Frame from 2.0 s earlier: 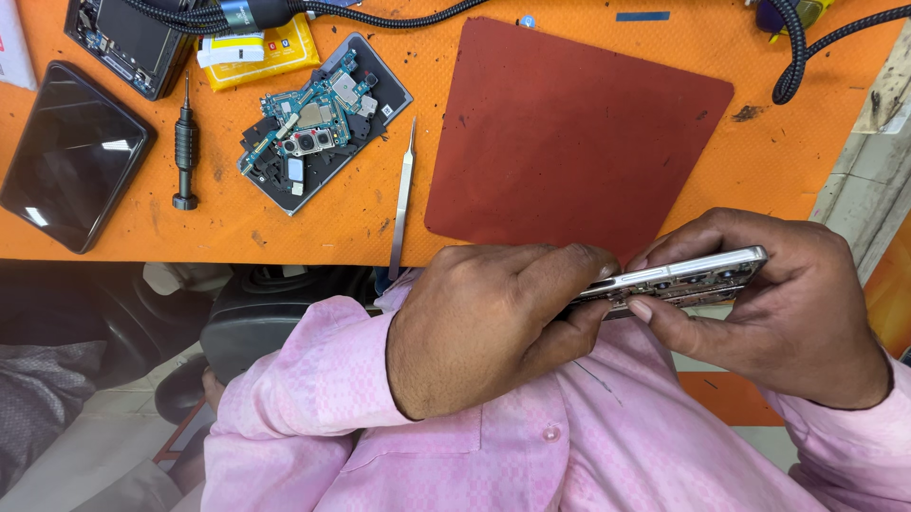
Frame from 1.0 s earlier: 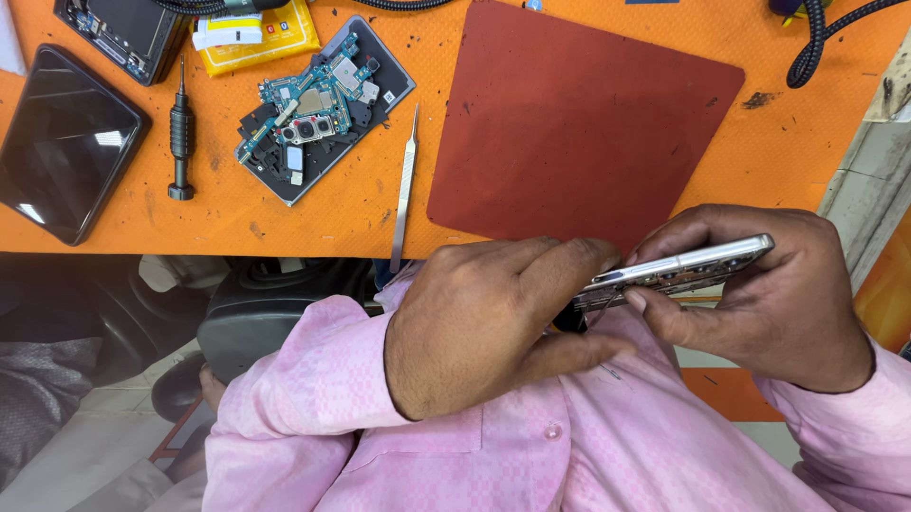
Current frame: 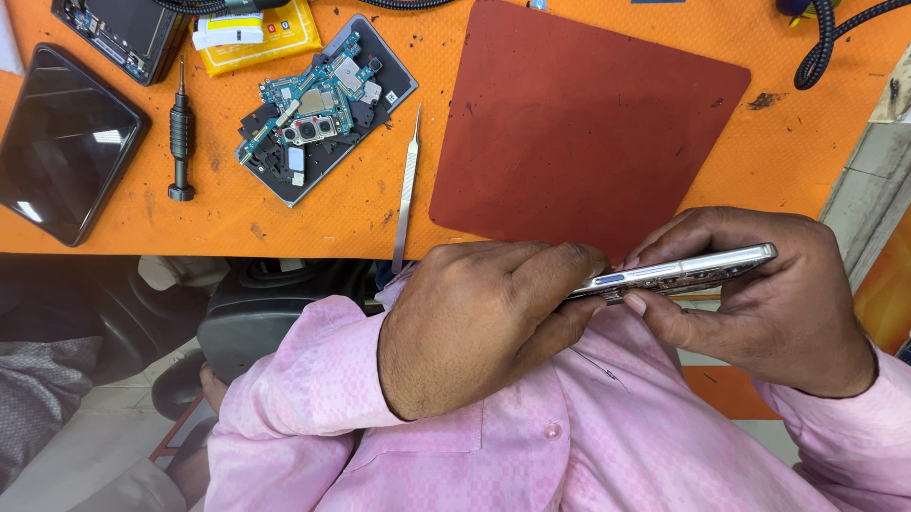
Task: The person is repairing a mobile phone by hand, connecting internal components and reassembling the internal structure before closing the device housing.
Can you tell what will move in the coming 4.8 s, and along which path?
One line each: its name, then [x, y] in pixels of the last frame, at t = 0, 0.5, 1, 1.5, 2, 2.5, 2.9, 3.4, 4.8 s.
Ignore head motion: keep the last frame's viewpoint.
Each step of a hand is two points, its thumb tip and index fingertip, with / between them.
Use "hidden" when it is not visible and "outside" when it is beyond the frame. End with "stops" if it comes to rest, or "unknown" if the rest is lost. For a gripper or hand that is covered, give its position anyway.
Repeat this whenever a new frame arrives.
opened foldable phone with exposed internals: [662, 277] [665, 282] [666, 291] [662, 297] [630, 282] stops
left hand: [599, 319]/[591, 277] [592, 326]/[590, 280] [599, 327]/[593, 281] [589, 332]/[591, 281] [572, 304]/[576, 267] [570, 306]/[577, 268] [571, 305]/[574, 272] stops
right hand: [638, 308]/[643, 277] [640, 312]/[641, 283] [644, 319]/[646, 286] [633, 315]/[639, 285] [606, 295]/[617, 271] [604, 296]/[617, 274] [605, 295]/[617, 276] [606, 293]/[621, 278] [605, 287]/[612, 271]

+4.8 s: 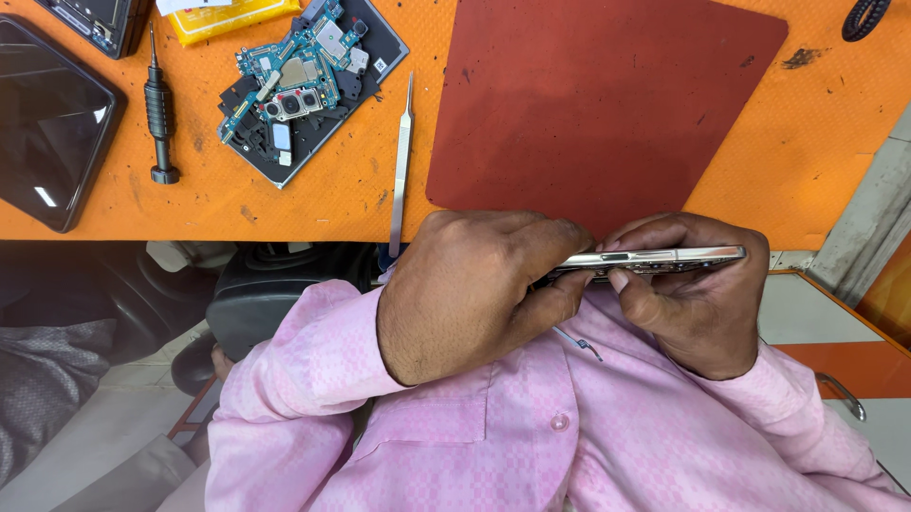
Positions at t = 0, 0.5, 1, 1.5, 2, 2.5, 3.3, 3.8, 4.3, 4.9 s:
opened foldable phone with exposed internals: [638, 263] [636, 264] [637, 267] [638, 262] [636, 262] [632, 261] [636, 263] [630, 257] [642, 219] [634, 246]
left hand: [580, 290]/[580, 258] [580, 292]/[580, 263] [575, 299]/[580, 264] [581, 295]/[581, 263] [578, 294]/[585, 259] [577, 292]/[585, 260] [580, 297]/[585, 264] [579, 279]/[582, 247] [578, 230]/[579, 206] [571, 258]/[555, 227]
right hand: [613, 269]/[622, 251] [616, 274]/[622, 258] [620, 272]/[654, 243] [623, 264]/[654, 245] [618, 268]/[664, 211] [621, 269]/[664, 207] [621, 266]/[663, 216] [638, 269]/[673, 212] [768, 274]/[712, 191] [665, 304]/[670, 236]

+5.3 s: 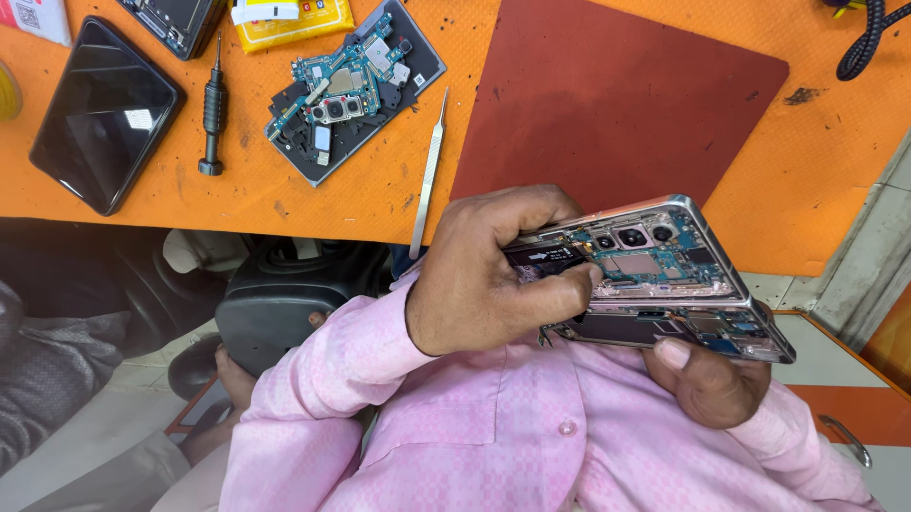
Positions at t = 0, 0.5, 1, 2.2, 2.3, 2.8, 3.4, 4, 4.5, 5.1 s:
opened foldable phone with exposed internals: [648, 282] [653, 263] [712, 268] [732, 267] [733, 268] [728, 265] [617, 173] [583, 152] stops
left hand: [583, 279]/[571, 251] [595, 283]/[598, 225] [659, 317]/[657, 264] [662, 318]/[665, 278] [663, 323]/[665, 283] [667, 315]/[666, 281] [546, 181]/[544, 127] [497, 167]/[492, 105] [499, 174]/[484, 114] [504, 182]/[490, 127]
right hand: [672, 348]/[663, 270] [762, 321]/[734, 243] [693, 304]/[711, 260] [697, 295]/[732, 263] [695, 296]/[733, 266] [687, 297]/[726, 270] [773, 174]/[714, 130] [685, 154]/[699, 76] [670, 146]/[693, 66] [679, 141]/[690, 77]

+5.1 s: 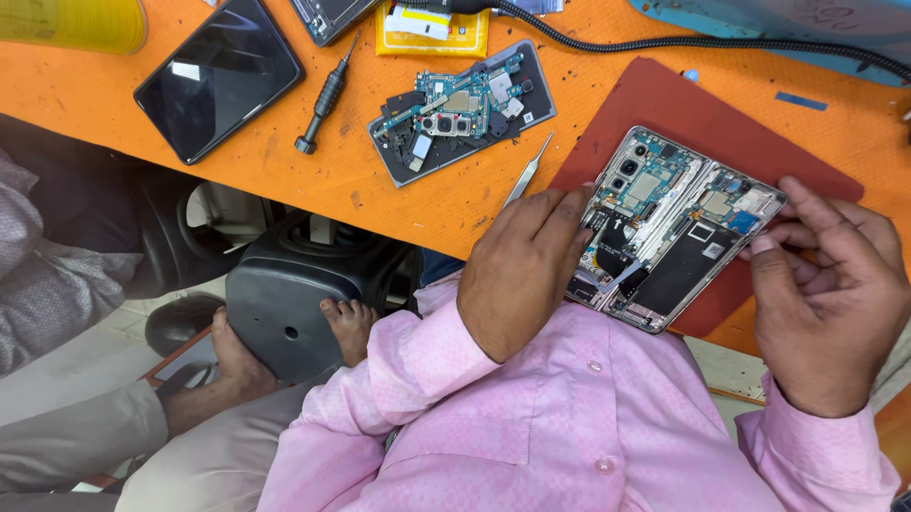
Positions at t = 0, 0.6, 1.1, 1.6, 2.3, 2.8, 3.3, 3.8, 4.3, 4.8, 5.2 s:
short black flex cable: hidden hidden hidden hidden [681, 256] [688, 253] [706, 273] [767, 252] [756, 247] [758, 253] [745, 258]
left hand: [588, 237]/[589, 186] outside unknown
right hand: [760, 238]/[786, 185] [773, 237]/[798, 187] [777, 245]/[811, 203] [770, 260]/[801, 227] [692, 280]/[719, 261] [707, 280]/[727, 275] [720, 279]/[722, 262] [762, 254]/[787, 229] [746, 256]/[772, 236] [746, 253]/[774, 239] [732, 258]/[810, 236]

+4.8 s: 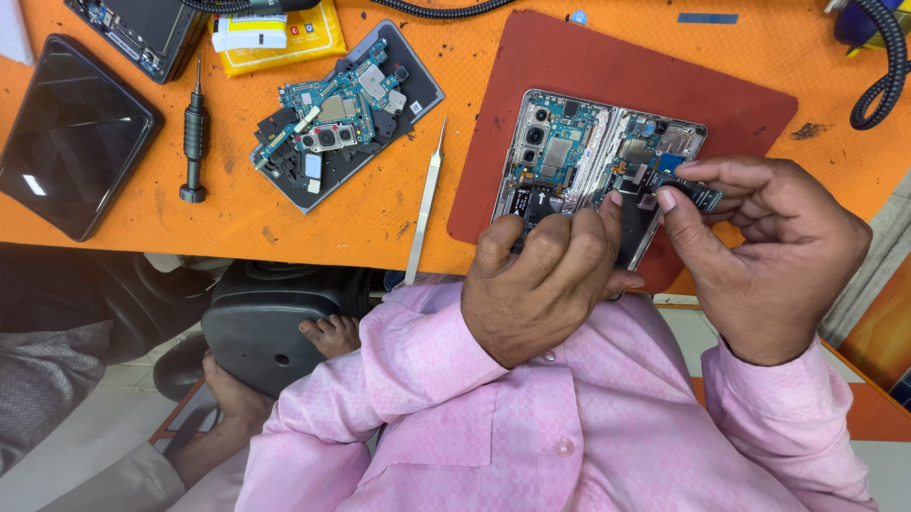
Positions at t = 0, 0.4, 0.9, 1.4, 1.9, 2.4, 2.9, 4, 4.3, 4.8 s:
short black flex cable: [680, 188] [668, 197] [615, 179] [628, 182] [632, 181] [632, 182] [631, 182] [632, 181] [637, 190] [645, 201]
left hand: [636, 274]/[608, 200] [631, 263]/[612, 213] [581, 189]/[587, 164] [582, 185]/[569, 167] [608, 177]/[588, 166] [610, 182]/[592, 170] [598, 176]/[579, 163] [614, 208]/[614, 179] [632, 216]/[619, 198] [563, 152]/[556, 72]
right hand: [669, 191]/[694, 169] [655, 200]/[729, 159] [635, 223]/[665, 195] [638, 220]/[613, 195] [641, 217]/[618, 194] [639, 229]/[617, 194] [636, 235]/[616, 195] [595, 220]/[653, 165] [593, 210]/[644, 171] [645, 211]/[668, 195]

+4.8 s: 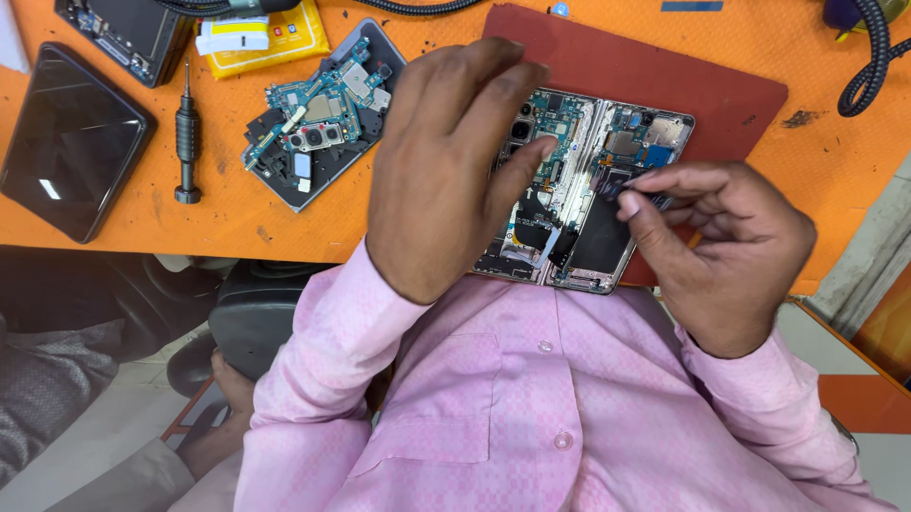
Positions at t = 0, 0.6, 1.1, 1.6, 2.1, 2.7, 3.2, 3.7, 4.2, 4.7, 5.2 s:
opened foldable phone with exposed internals: [581, 191] [580, 199] [584, 223] [588, 228] [590, 239] [604, 258] [606, 269] [606, 279] [607, 285] [611, 292] [607, 293]
short black flex cable: [632, 192] [635, 211] [620, 234] [618, 239] hidden hidden hidden hidden hidden hidden hidden
left hand: [546, 144]/[535, 64] [575, 190]/[583, 51] [556, 242]/[555, 139] [571, 248]/[568, 165] [580, 262]/[566, 199] [578, 277]/[574, 227] [585, 281]/[548, 230] [585, 286]/[545, 245] [588, 291]/[548, 253] [589, 294]/[552, 261] [589, 299]/[552, 266]
right hand: [633, 202]/[655, 185] [619, 213]/[654, 187] [583, 247]/[625, 213] [600, 245]/[640, 227] [611, 259]/[747, 190] [610, 272]/[649, 248] [607, 282]/[646, 255] [604, 289]/[640, 261] [606, 293]/[635, 269] [605, 296]/[639, 270] [590, 313]/[612, 272]

